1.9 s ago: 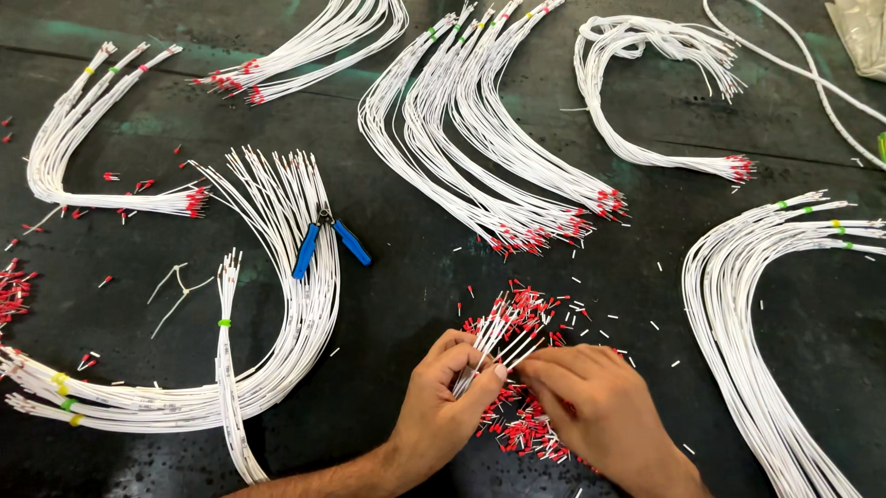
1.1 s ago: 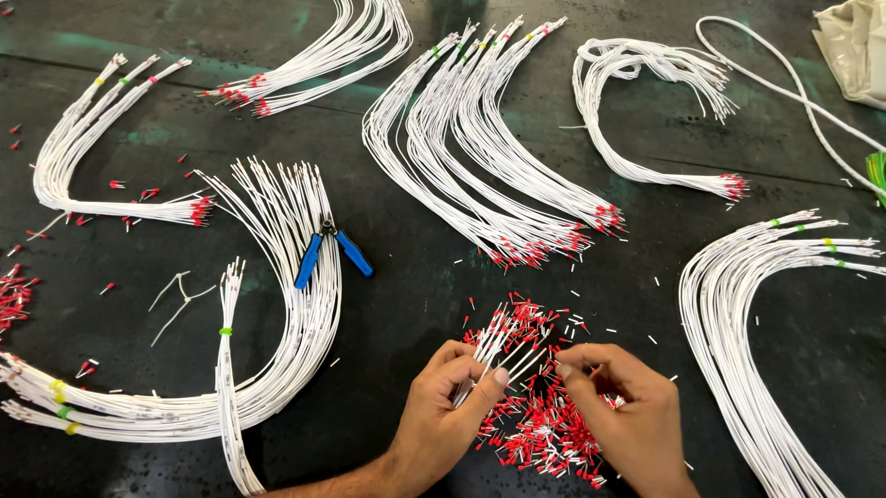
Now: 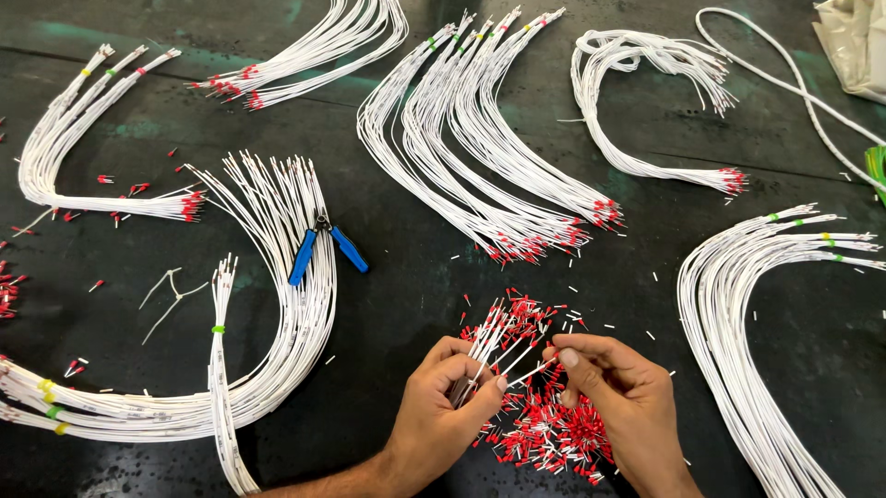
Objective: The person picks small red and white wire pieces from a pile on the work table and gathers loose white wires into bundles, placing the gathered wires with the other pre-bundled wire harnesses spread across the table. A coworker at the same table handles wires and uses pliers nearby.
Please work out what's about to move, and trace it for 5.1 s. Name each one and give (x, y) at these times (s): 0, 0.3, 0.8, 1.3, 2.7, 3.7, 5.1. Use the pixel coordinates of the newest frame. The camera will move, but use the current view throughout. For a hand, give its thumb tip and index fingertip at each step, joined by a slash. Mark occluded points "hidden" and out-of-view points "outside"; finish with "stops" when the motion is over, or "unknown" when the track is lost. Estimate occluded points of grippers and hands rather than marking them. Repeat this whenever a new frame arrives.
white wire bundle with green tape: (480, 360) (481, 358) (476, 349) (475, 338) (519, 392) (519, 391) (541, 409)
left hand: (501, 386)/(492, 397) (499, 387)/(489, 399) (482, 369)/(483, 362) (474, 362)/(475, 337) (503, 411)/(506, 389) (505, 406)/(507, 389) (522, 414)/(523, 415)
right hand: (570, 358)/(557, 340) (568, 362)/(556, 346) (531, 391)/(539, 343) (527, 411)/(525, 397) (594, 355)/(588, 336) (589, 369)/(584, 340) (586, 372)/(589, 340)

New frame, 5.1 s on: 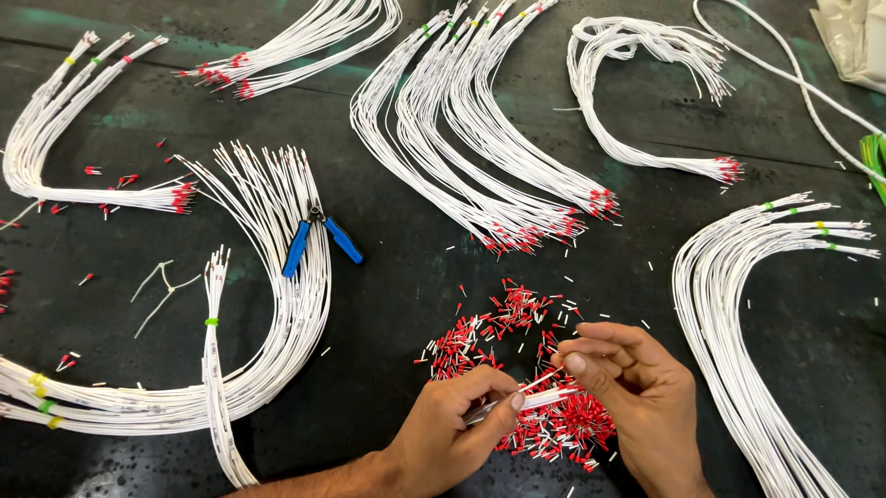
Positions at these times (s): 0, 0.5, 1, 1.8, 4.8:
white wire bundle with green tape: (533, 398) (532, 397) (513, 381) (508, 377) hidden
left hand: (514, 404)/(516, 405) (512, 403)/(513, 403) (496, 380)/(502, 383) (502, 389)/(499, 380) outside
right hand: (577, 363)/(581, 331) (559, 376)/(562, 341) (598, 352)/(572, 338) (596, 347)/(572, 322) (460, 398)/(474, 394)

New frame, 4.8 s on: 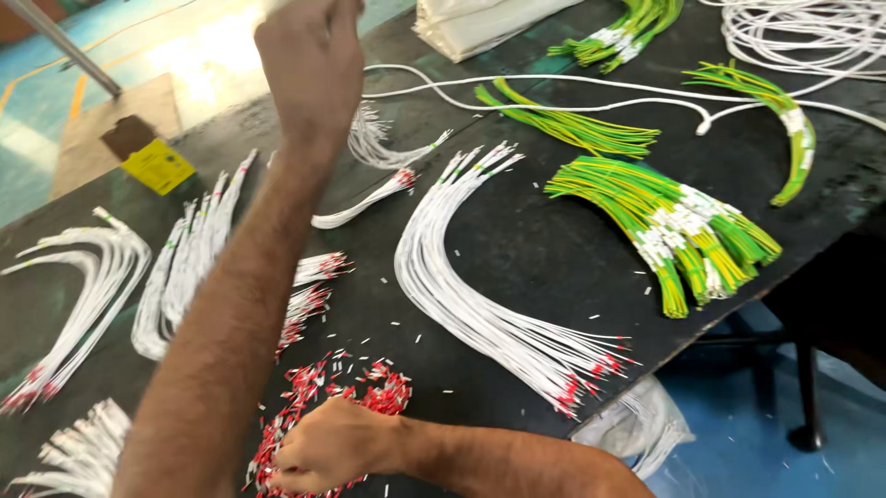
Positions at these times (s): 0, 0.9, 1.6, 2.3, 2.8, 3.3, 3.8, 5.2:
left hand: outside (455, 358)/(476, 341) (474, 371)/(485, 358) (471, 388)/(487, 357) (396, 487)/(395, 454) outside outside (222, 443)/(202, 445)
right hand: (278, 485)/(306, 471) (270, 491)/(274, 473) outside/(264, 451) outside/(265, 456) (289, 469)/(288, 436) (293, 458)/(296, 442) (299, 440)/(302, 425) (293, 477)/(300, 463)

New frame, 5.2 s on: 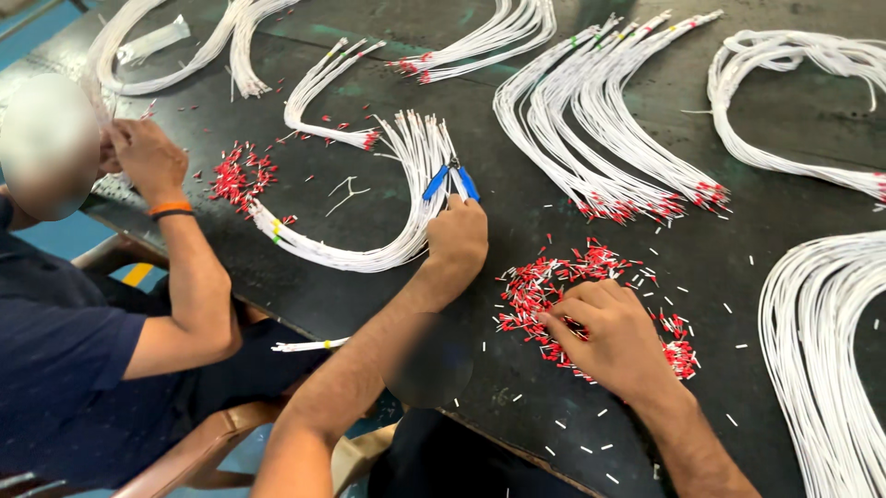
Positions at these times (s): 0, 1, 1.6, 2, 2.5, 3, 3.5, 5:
white wire bundle with yellow tape: (316, 346) (339, 349) (395, 291) (420, 284) (334, 267) (446, 309) (483, 318) (500, 336)
blue-handled pliers: (451, 180) (483, 216) (478, 206) stops
left hand: (478, 225)/(467, 213) (470, 264)/(468, 260) (453, 230)/(454, 244) (434, 253)/(448, 265) (341, 233)/(364, 249) (446, 274)/(468, 292) (480, 274)/(503, 276) (408, 391)/(445, 398)
right hand: (544, 321)/(554, 317) (543, 326)/(556, 320) (540, 330)/(550, 322) (538, 330)/(548, 325) (536, 334)/(543, 324) (504, 324)/(499, 304) (474, 331)/(484, 314) (485, 351)/(475, 347)

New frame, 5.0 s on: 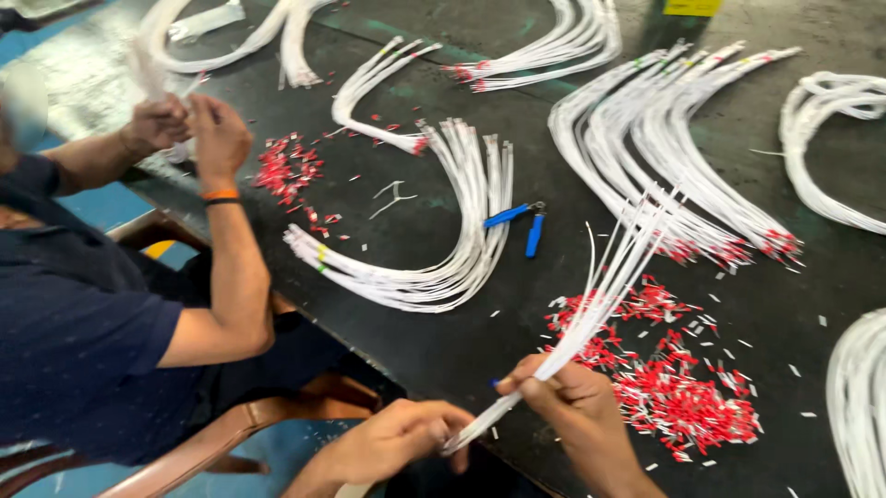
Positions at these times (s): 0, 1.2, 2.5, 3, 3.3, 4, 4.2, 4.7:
white wire bundle with yellow tape: (547, 371) (534, 352) (381, 321) (376, 334) (378, 333) (376, 307) (376, 298) (381, 285)
left hand: (450, 421)/(483, 430) (568, 311)/(578, 307) (671, 416)/(670, 440) (643, 436)/(643, 445) (635, 436)/(640, 438) (618, 351)/(630, 370) (626, 372)/(628, 385) (613, 368)/(616, 387)
right hand: (528, 384)/(516, 377) (526, 362)/(517, 376) (688, 358)/(624, 316) (645, 389)/(613, 347) (641, 377)/(613, 351) (659, 369)/(656, 345) (651, 386)/(645, 367) (645, 401)/(647, 390)

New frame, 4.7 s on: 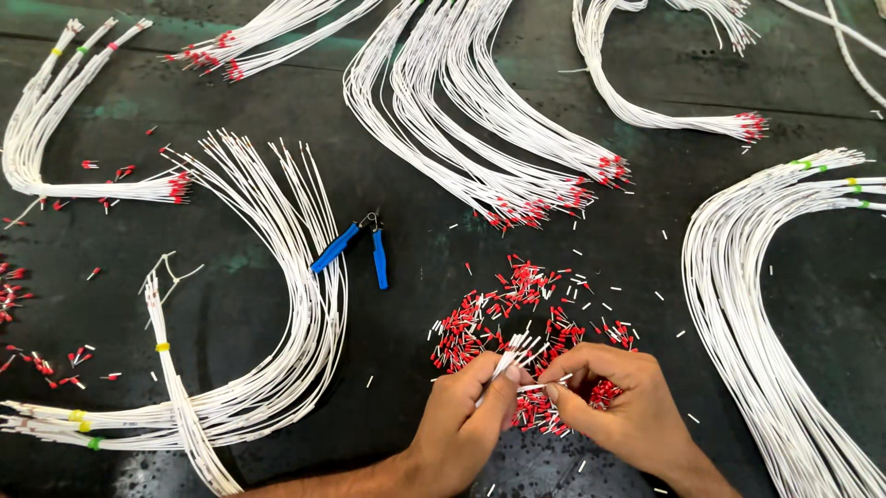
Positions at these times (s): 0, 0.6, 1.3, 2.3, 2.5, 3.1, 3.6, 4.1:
white wire bundle with yellow tape: (191, 432) (189, 432) (190, 432) (189, 430) (185, 427) (191, 431) (191, 432) (204, 447)
left hand: (512, 377)/(522, 393) (527, 403)/(523, 410) (523, 401)/(532, 418) (530, 417)/(547, 414) (519, 381)/(538, 384) (531, 401)/(540, 404) (528, 407)/(539, 414) (531, 414)/(547, 399)
right hand: (552, 392)/(551, 380) (585, 370)/(594, 366) (554, 392)/(550, 369) (626, 344)/(631, 341) (641, 354)/(636, 359) (564, 390)/(563, 379) (617, 344)/(619, 338) (573, 391)/(559, 369)

